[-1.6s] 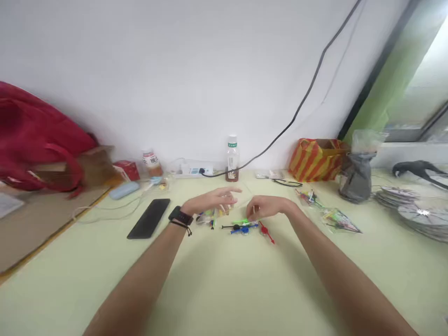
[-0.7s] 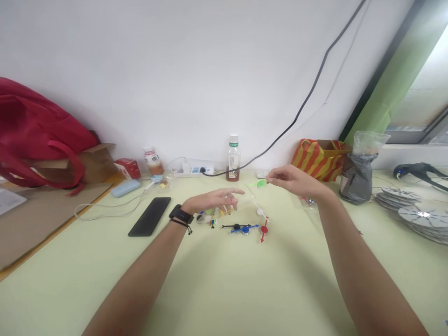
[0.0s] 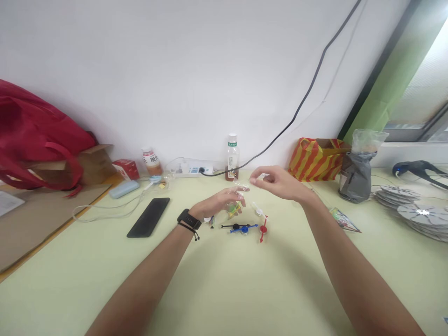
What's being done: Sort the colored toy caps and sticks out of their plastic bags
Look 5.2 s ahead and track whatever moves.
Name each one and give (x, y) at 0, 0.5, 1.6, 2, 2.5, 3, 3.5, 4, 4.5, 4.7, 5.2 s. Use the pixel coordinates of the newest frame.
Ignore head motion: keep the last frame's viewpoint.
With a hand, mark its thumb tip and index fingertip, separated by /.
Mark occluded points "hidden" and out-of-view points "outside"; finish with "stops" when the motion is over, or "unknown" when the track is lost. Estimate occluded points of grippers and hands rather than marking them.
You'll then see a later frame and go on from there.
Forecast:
green cap-and-stick toy: (234, 209) (238, 216) (239, 204) (236, 198) (239, 200) (240, 202) (240, 201) (239, 201) (240, 196) (240, 197) (239, 194)
white cap-and-stick toy: (258, 212) (258, 212) (258, 211) (260, 199) (265, 170) (255, 180) (251, 188) (249, 189) (247, 191) (248, 195) hidden
left hand: (245, 198)/(252, 192) (237, 179)/(253, 193) (245, 213)/(241, 202) (246, 203)/(241, 198) (247, 203)/(245, 198) (247, 212)/(246, 201) (246, 210)/(246, 200) (245, 210)/(246, 199) (245, 204)/(244, 194) (246, 206)/(245, 196) (244, 201)/(244, 194)
right hand: (251, 180)/(252, 185) (255, 182)/(254, 185) (260, 214)/(264, 211) (268, 199)/(267, 201) (270, 164)/(269, 163) (258, 178)/(259, 179) (257, 184)/(256, 184) (254, 186)/(256, 191) (254, 187)/(255, 190) (255, 194)/(257, 195) (252, 190)/(253, 197)

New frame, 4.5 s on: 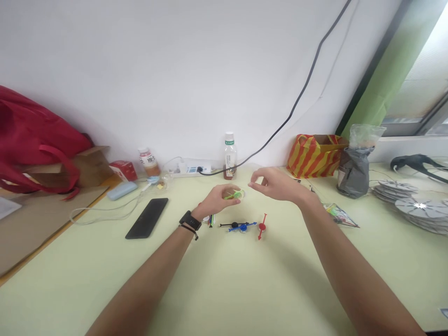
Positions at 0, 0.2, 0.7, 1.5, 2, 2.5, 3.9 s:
clear plastic bag: (236, 196) (237, 197) (236, 195) (237, 198) (237, 199) (237, 199) (239, 205)
green cap-and-stick toy: (237, 194) (238, 196) (237, 192) (239, 196) (240, 197) (238, 197) (240, 204)
left hand: (242, 202)/(242, 192) (244, 204)/(243, 194) (242, 200)/(242, 192) (243, 203)/(243, 194) (243, 204)/(243, 196) (243, 205)/(243, 196) (243, 215)/(243, 201)
right hand: (251, 185)/(252, 188) (252, 192)/(255, 193) (248, 189)/(251, 195) (246, 185)/(249, 191) (245, 186)/(247, 192) (246, 189)/(258, 198) (253, 193)/(253, 195)

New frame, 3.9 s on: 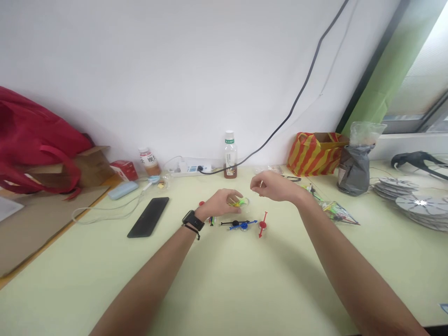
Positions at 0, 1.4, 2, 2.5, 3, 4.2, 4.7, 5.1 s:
red cap-and-stick toy: (262, 224) (262, 224) (261, 220) (254, 174) (250, 182) (252, 197) (241, 192) (242, 197)
right hand: (253, 191)/(254, 194) (258, 188)/(259, 189) (271, 215)/(269, 215) (266, 169)/(262, 170) (257, 175)/(250, 179) (258, 183)/(253, 187) (244, 215)/(241, 214) (236, 226)/(236, 230)

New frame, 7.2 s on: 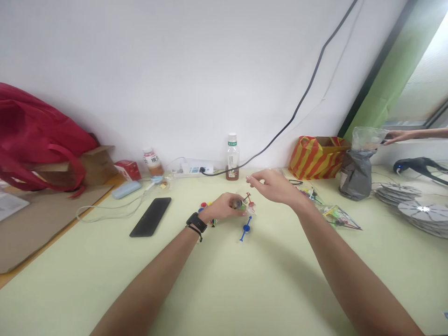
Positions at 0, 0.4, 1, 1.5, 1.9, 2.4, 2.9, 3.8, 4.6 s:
clear plastic bag: (244, 206) (244, 207) (241, 196) (241, 202) stops
blue cap-and-stick toy: (246, 228) (246, 228) (238, 228) (255, 180) (243, 184) (237, 188) (239, 189) (240, 200) (240, 202)
left hand: (250, 217)/(247, 208) (246, 214)/(246, 206) (241, 183)/(241, 186) (237, 185)/(241, 188) (240, 186)/(245, 185) (238, 185)/(244, 185) (239, 192)/(240, 194) (237, 190)/(238, 193) (239, 188)/(238, 189)
right hand: (250, 181)/(251, 190) (249, 202)/(245, 205) (247, 232)/(241, 232) (261, 180)/(259, 181) (249, 185)/(244, 185) (242, 183)/(239, 191) (243, 187)/(239, 188) (239, 188)/(248, 202) (242, 199)/(244, 202)

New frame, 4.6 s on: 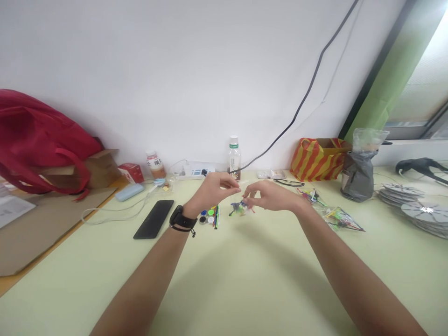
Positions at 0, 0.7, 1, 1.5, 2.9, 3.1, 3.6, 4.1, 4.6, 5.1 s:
clear plastic bag: (242, 204) (246, 214) (249, 246) (246, 249) (245, 248) (245, 248) (245, 244) (243, 242) (244, 238) (243, 236)
green cap-and-stick toy: (241, 211) (242, 225) (245, 262) (239, 262) (238, 257) (238, 257) (239, 255) (237, 252) (238, 246) (238, 244)
red cap-and-stick toy: (251, 213) (254, 222) (259, 253) (256, 255) (253, 252) (253, 252) (254, 251) (253, 247) (253, 241) (252, 240)
black cap-and-stick toy: (236, 206) (236, 221) (239, 255) (235, 253) (235, 249) (234, 248) (235, 246) (234, 243) (235, 238) (234, 236)
blue cap-and-stick toy: (244, 203) (247, 218) (250, 247) (247, 247) (246, 243) (246, 242) (246, 240) (244, 237) (245, 232) (244, 230)
left hand: (242, 189)/(241, 190) (241, 196)/(232, 175) (241, 225)/(240, 214) (238, 222)/(236, 218) (242, 224)/(242, 222) (242, 225)/(242, 223) (240, 223)/(239, 219) (238, 223)/(238, 217) (234, 217)/(235, 214) (237, 219)/(235, 216)
right hand: (244, 201)/(247, 204) (260, 207)/(257, 208) (253, 229)/(254, 228) (254, 223)/(251, 224) (251, 225)/(249, 223) (251, 224)/(248, 226) (255, 222)/(253, 223) (255, 222)/(251, 219) (258, 218)/(252, 217) (255, 218)/(255, 219)

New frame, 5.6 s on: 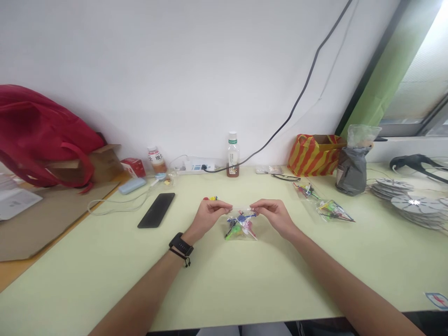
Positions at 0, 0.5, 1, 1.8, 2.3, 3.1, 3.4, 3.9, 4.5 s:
green cap-and-stick toy: (236, 230) (234, 229) (237, 229) (235, 238) stops
red cap-and-stick toy: (249, 227) (247, 227) (249, 225) (249, 238) (249, 236) (251, 235) (250, 241) (249, 236) (248, 235)
black cap-and-stick toy: (232, 223) (231, 223) (232, 224) (232, 231) stops
blue cap-and-stick toy: (242, 218) (241, 217) (242, 217) (241, 225) (242, 227) (243, 225) (241, 229) (241, 225) (240, 225)
left hand: (232, 209)/(233, 208) (233, 209)/(234, 213) (235, 214)/(234, 212) (238, 214)/(237, 216) (233, 207)/(233, 211) (241, 218)/(241, 216) (240, 217)/(239, 215) (234, 210)/(236, 207) (236, 210)/(235, 206)
right hand: (254, 208)/(251, 208) (250, 210)/(250, 213) (256, 210)/(252, 213) (248, 218)/(247, 215) (249, 213)/(248, 211) (247, 218)/(247, 213) (248, 212)/(248, 215) stops

